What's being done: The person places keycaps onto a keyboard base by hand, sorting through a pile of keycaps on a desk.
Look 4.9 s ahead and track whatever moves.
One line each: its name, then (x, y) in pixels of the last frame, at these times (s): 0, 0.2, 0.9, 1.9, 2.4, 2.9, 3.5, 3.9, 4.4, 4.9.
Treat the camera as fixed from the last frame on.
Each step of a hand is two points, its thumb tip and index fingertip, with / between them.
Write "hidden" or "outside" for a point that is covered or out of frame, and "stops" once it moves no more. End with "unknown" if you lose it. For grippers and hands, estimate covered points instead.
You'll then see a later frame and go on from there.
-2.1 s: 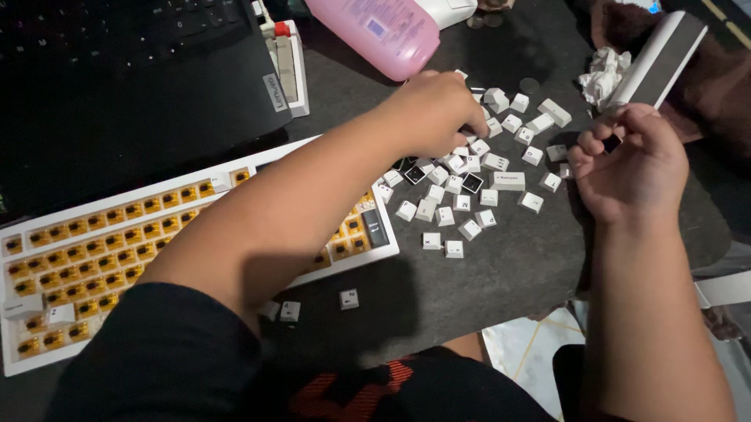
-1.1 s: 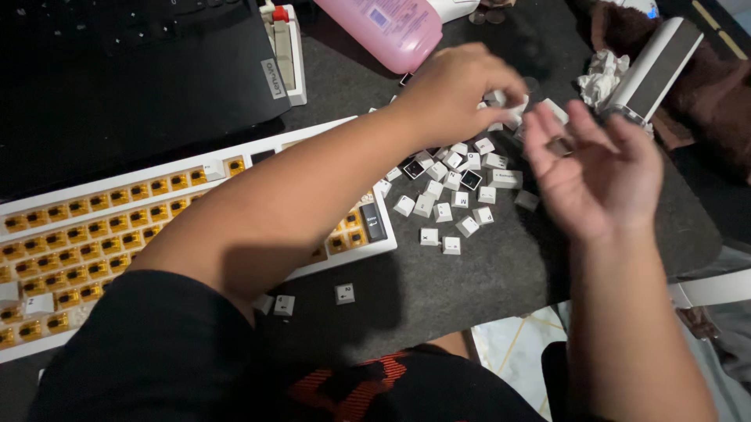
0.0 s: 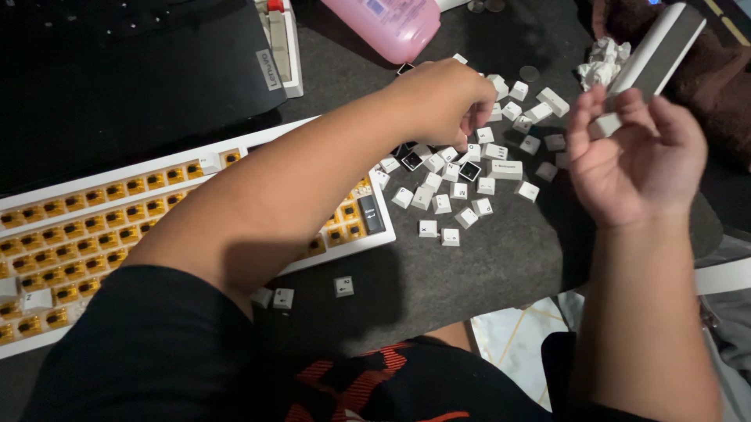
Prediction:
white keycaps (small handful): (606, 124) (613, 123) (602, 125) (592, 126) (567, 133) (559, 139) (575, 135) (566, 139) (565, 140) hidden
left hand: (460, 146)/(473, 124) (460, 146)/(474, 121) (499, 130)/(495, 108) (465, 121)/(464, 115) (452, 172)/(469, 172) (487, 158)/(495, 152) (458, 109)/(474, 99) (443, 132)/(458, 119) (444, 106)/(468, 105) (442, 140)/(458, 129)
right hand: (656, 98)/(628, 100) (671, 95)/(644, 98) (651, 96)/(628, 102) (637, 96)/(614, 102) (622, 100)/(574, 100) (614, 103)/(561, 106) (628, 101)/(587, 104) (615, 107)/(577, 108) (606, 110)/(581, 122) (483, 144)/(485, 126)

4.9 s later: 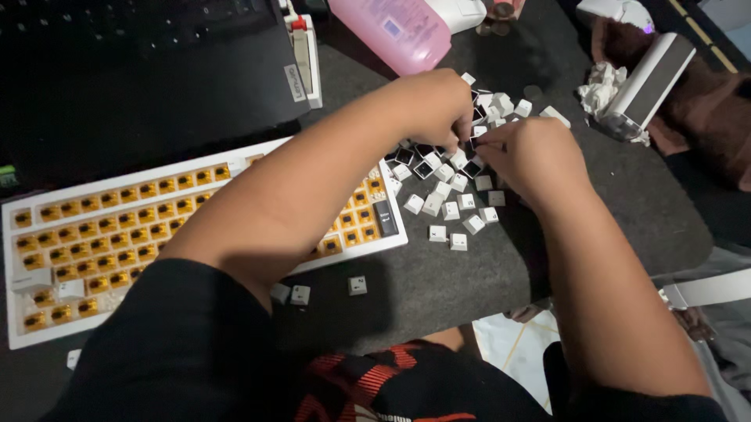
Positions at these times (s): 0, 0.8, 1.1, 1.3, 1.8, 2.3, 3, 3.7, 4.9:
white keycaps (small handful): hidden hidden hidden (611, 128) hidden hidden (575, 136) (551, 142) hidden
left hand: (447, 149)/(463, 139) (475, 142)/(481, 139) (473, 126)/(480, 120) (459, 83)/(472, 78) (465, 115)/(493, 110) (456, 95)/(474, 89) (495, 115)/(492, 111) (511, 138)/(512, 127) (468, 108)/(468, 106)
right hand: (486, 153)/(489, 137) (513, 133)/(521, 136) (528, 121)/(532, 117) (636, 89)/(622, 98) (557, 122)/(559, 122) (507, 155)/(513, 144) (603, 111)/(586, 104) (508, 149)/(518, 119) (472, 136)/(481, 122)

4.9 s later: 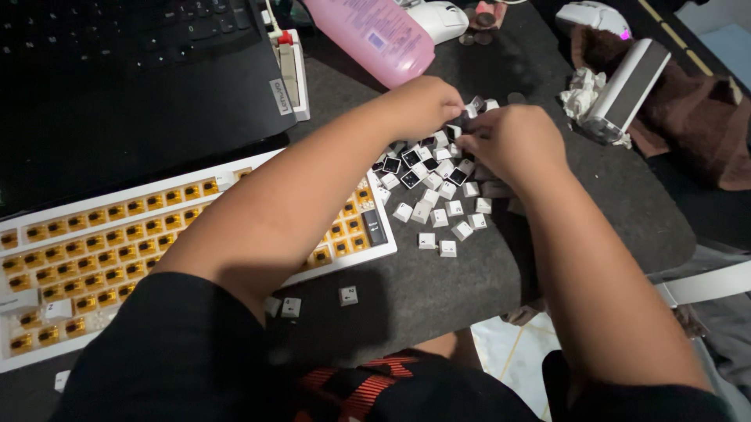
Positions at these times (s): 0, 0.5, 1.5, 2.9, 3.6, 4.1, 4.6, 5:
white keycaps (small handful): hidden hidden hidden (506, 157) (493, 168) hidden hidden hidden
dark gray keycap: (460, 118) (459, 117) hidden (403, 270) (403, 270) (408, 275) hidden hidden
left hand: (459, 112)/(460, 111) (459, 108)/(452, 118) (437, 109)/(445, 99) (420, 129)/(435, 122) (503, 144)/(509, 135) (416, 137)/(421, 127) (411, 141)/(416, 128) (408, 126)/(416, 126)
right hand: (465, 140)/(473, 125) (454, 139)/(467, 108) (548, 164)/(556, 145) (534, 133)/(504, 128) (518, 133)/(485, 128) (400, 307)/(399, 264) (399, 291)/(418, 277) (399, 267)/(409, 264)

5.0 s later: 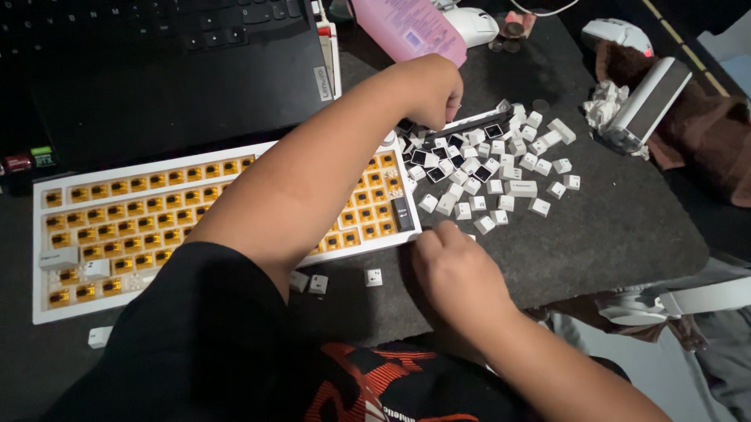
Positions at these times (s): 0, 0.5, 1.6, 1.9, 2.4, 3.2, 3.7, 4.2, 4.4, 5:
white keycaps (small handful): hidden hidden (521, 185) (566, 175) (582, 165) (574, 169) stops
left hand: (431, 122)/(438, 123) (435, 126)/(443, 122) (501, 121)/(514, 107) (487, 89)/(493, 76) (481, 82)/(499, 84) (471, 96)/(474, 94) (459, 101)/(468, 96) (439, 115)/(459, 112) (447, 109)/(465, 100) (401, 110)/(408, 91)
right hand: (417, 255)/(427, 252) (405, 288)/(426, 276) (541, 136)/(515, 139) (588, 128)/(576, 134) (593, 136)/(586, 149) (586, 140)/(576, 150) stops

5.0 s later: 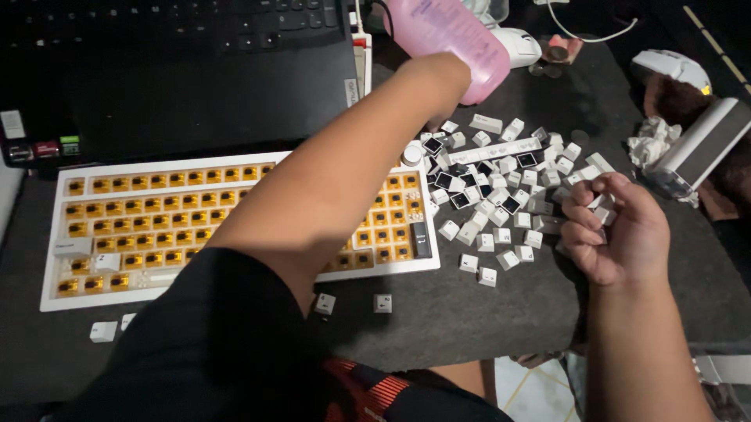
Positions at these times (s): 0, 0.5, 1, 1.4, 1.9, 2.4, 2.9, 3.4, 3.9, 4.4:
left hand: (425, 127)/(435, 108) (447, 121)/(457, 113) (454, 126)/(467, 122) (455, 138)/(476, 131) (474, 126)/(483, 124) (487, 126)/(483, 125) (446, 135)/(462, 130) (421, 145)/(436, 133) (449, 122)/(456, 118) (436, 122)/(450, 123)

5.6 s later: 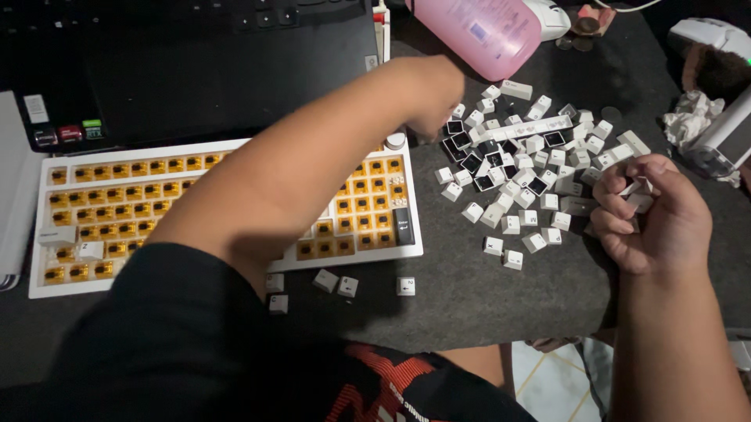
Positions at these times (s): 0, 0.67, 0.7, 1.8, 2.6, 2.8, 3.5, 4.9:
left hand: (419, 134)/(430, 121) (446, 138)/(460, 128) (442, 145)/(455, 136) (448, 150)/(472, 145) (422, 155)/(438, 139) (427, 160)/(436, 145) (457, 126)/(446, 124) (457, 165)/(470, 151)

